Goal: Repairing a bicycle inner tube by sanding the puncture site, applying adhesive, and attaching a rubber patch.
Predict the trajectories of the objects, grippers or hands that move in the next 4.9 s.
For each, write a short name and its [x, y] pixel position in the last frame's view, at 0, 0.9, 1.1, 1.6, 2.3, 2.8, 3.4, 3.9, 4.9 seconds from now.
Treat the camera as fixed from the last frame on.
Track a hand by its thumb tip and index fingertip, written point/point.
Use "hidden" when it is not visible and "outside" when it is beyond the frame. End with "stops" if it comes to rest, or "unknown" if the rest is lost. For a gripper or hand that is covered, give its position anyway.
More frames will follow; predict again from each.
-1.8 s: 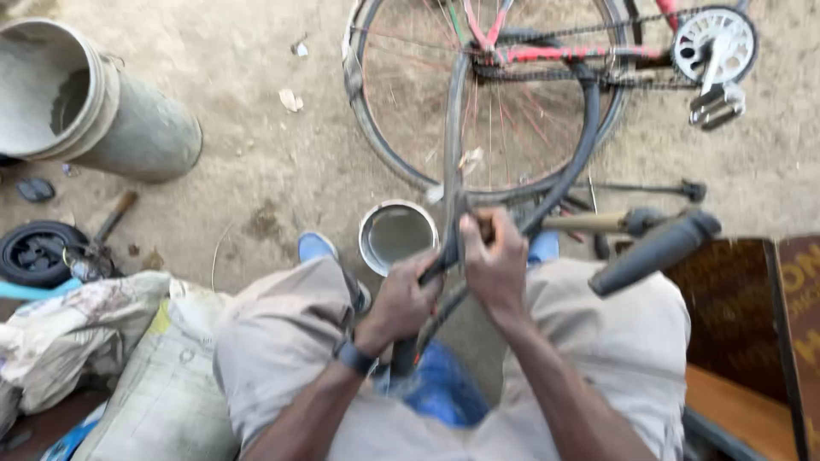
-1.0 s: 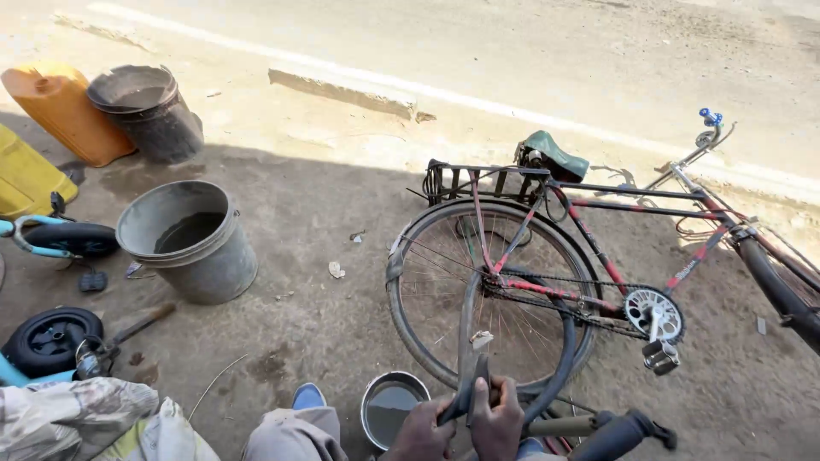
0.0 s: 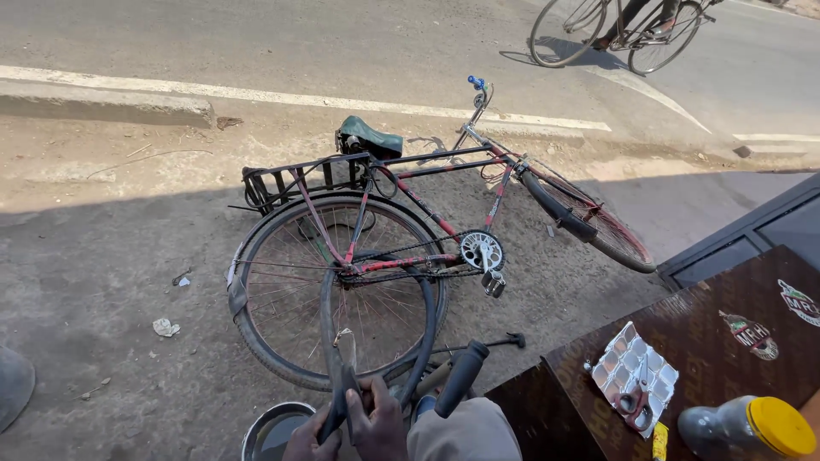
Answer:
dark sandpaper block: [351, 388] [359, 380] [347, 397] [341, 396] [351, 371] [353, 382] [350, 381] [342, 380] [343, 380]
left hand: [336, 433]/[347, 402] [339, 440]/[361, 414] [340, 429]/[351, 416] [331, 426]/[341, 420] [336, 441]/[342, 439] [343, 439]/[349, 435] [332, 442]/[339, 451] [327, 431]/[331, 439] [327, 429]/[335, 429]
right hand: [352, 390]/[353, 396] [358, 381]/[361, 387] [347, 402]/[350, 405] [343, 399]/[348, 403] [352, 369]/[359, 373] [355, 383]/[362, 386] [349, 380]/[358, 384] [344, 378]/[350, 383] [344, 384]/[348, 386]

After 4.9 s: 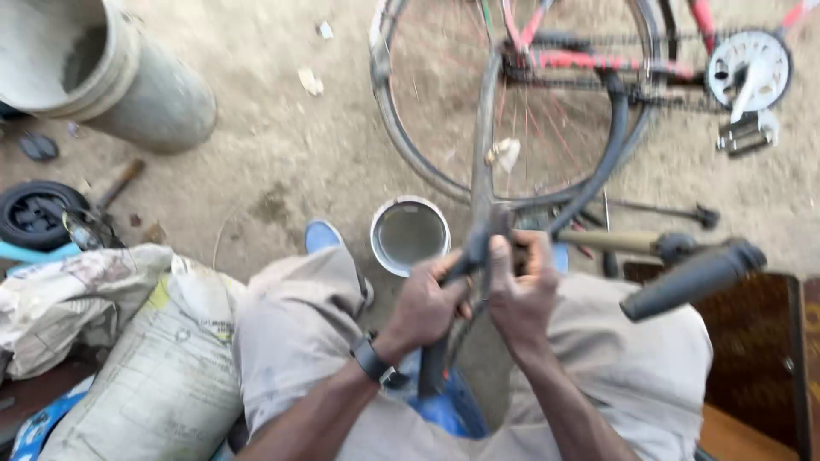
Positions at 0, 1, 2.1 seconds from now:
black rubber inner tube: [477, 246] [480, 273] [477, 270]
dark sandpaper block: [500, 234] [502, 266] [497, 264]
left hand: [468, 281]/[478, 286] [470, 308]/[474, 311] [472, 305]/[473, 312]
right hand: [500, 240]/[504, 243] [508, 264]/[508, 278] [497, 269]/[500, 280]

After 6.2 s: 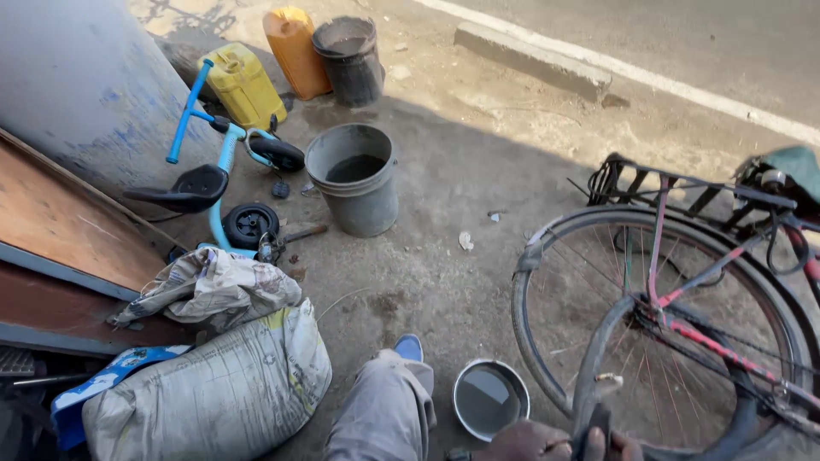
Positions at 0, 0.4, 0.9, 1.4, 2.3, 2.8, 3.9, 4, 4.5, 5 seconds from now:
black rubber inner tube: [586, 403] [594, 443] [585, 423] [577, 425] [584, 427] [582, 435] [586, 434] [585, 436] [598, 422] [595, 426]
dark sandpaper block: [598, 423] [635, 427] [623, 441] [610, 434] [617, 440] [618, 446] outside outside [632, 456] [624, 458]
left hand: [586, 388]/[564, 400] [579, 449]/outside [573, 426]/[589, 431] [553, 424]/[568, 422] [568, 443]/[583, 448] [563, 452]/[573, 458] [577, 458]/[581, 457] [580, 459]/[584, 459] [590, 427]/[590, 428] [592, 410]/[587, 420]
right hand: [637, 413]/[642, 413] [644, 429]/[641, 434] [629, 442]/[629, 441] [610, 434]/[616, 430] [621, 442]/[621, 436] [624, 455]/[628, 445] [609, 447]/[596, 440] [605, 450]/[594, 446] [604, 439]/[606, 441] [596, 438]/[598, 443]

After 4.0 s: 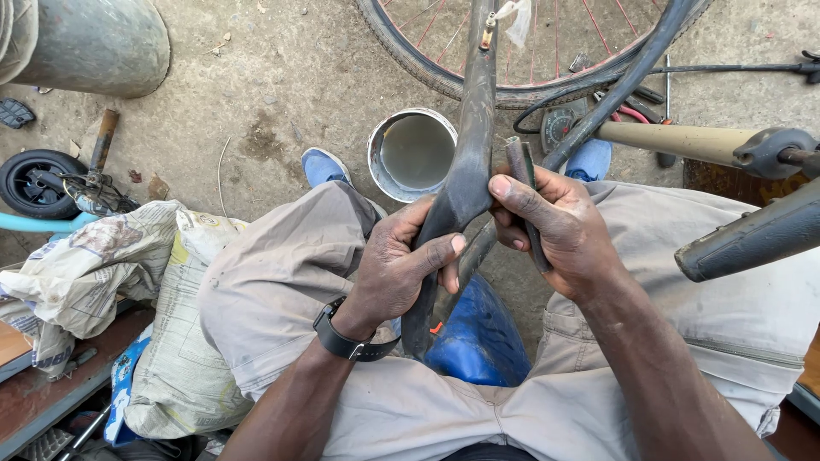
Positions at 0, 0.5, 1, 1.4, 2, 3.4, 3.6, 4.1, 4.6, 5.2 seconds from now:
black rubber inner tube: [466, 192] [472, 164] [468, 176] [473, 173] [473, 169] [463, 184] [459, 198] [465, 193] [477, 186] [479, 187]
dark sandpaper block: [525, 190] [534, 169] [526, 177] [533, 176] [533, 171] [489, 181] [489, 197] [501, 179] [517, 158] [521, 163]
left hand: [464, 238]/[470, 233] [454, 196]/[463, 186] [442, 174]/[449, 186] [435, 164]/[445, 173] [480, 198]/[459, 177] [467, 235]/[472, 245] [462, 233]/[469, 242] [461, 231]/[467, 240] [472, 228]/[481, 236] [477, 229]/[479, 243]
right hand: [499, 186]/[489, 184] [493, 174]/[497, 172] [484, 180]/[490, 180] [499, 181]/[504, 179] [497, 176]/[501, 180] [488, 184]/[505, 156] [489, 199]/[505, 169] [498, 186]/[515, 159] [517, 150]/[534, 126] [525, 161]/[538, 138]

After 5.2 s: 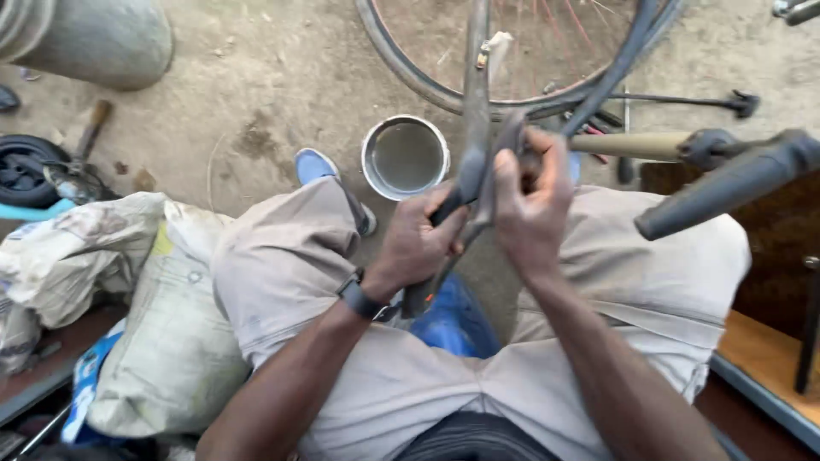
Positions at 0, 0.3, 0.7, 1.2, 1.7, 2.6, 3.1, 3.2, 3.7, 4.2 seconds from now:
black rubber inner tube: [470, 173] [476, 175] [484, 193] [477, 183] [470, 188] [452, 174] [450, 144] [456, 141] [458, 163] [468, 181]
dark sandpaper block: [505, 154] [510, 164] [523, 169] [508, 160] [490, 187] [487, 166] [483, 143] [485, 138] [492, 145] [480, 137]
left hand: [467, 210]/[469, 221] [472, 217]/[464, 232] [472, 241]/[473, 255] [466, 229]/[465, 249] [464, 231]/[461, 253] [454, 203]/[461, 200] [453, 189]/[437, 149] [463, 196]/[441, 152] [458, 200]/[457, 168] [469, 208]/[474, 177]
right hand: [509, 152]/[519, 133] [513, 164]/[528, 150] [521, 173]/[541, 152] [503, 168]/[520, 144] [494, 187]/[510, 161] [489, 154]/[491, 143] [478, 131]/[486, 120] [480, 126]/[492, 116] [484, 129]/[493, 121] [478, 135]/[481, 122]

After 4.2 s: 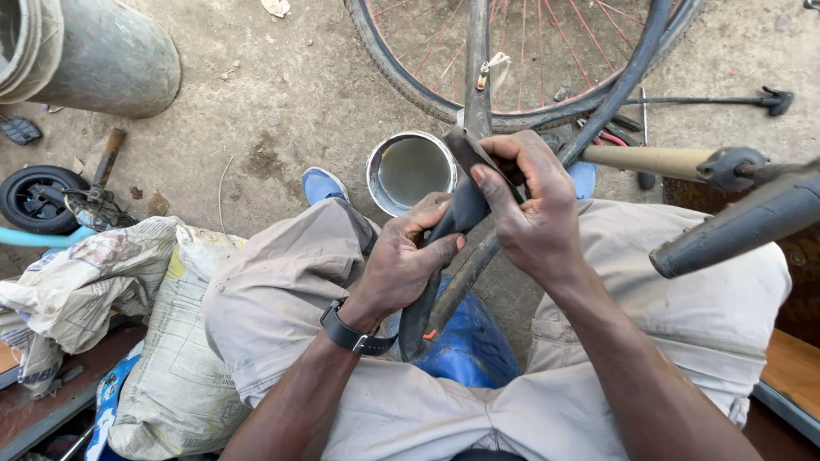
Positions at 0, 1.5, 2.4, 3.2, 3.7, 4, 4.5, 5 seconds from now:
black rubber inner tube: [466, 207] [471, 204] [471, 209] [463, 164] [443, 157] [470, 183] [473, 199] [463, 178]
dark sandpaper block: [477, 163] [495, 198] [492, 183] [487, 169] [484, 161] [494, 190] [510, 177] [778, 349]
left hand: [468, 236]/[474, 203] [466, 235]/[470, 219] [471, 242]/[480, 216] [434, 225]/[436, 204] [432, 212]/[433, 187] [463, 254]/[474, 225] [467, 230]/[480, 197] [460, 218]/[464, 179]
right hand: [474, 162]/[477, 147] [498, 191]/[506, 204] [493, 185]/[502, 181] [453, 142]/[468, 146] [449, 113]/[464, 107] [495, 195]/[502, 188] [513, 172]/[519, 166] [773, 378]/[817, 361]

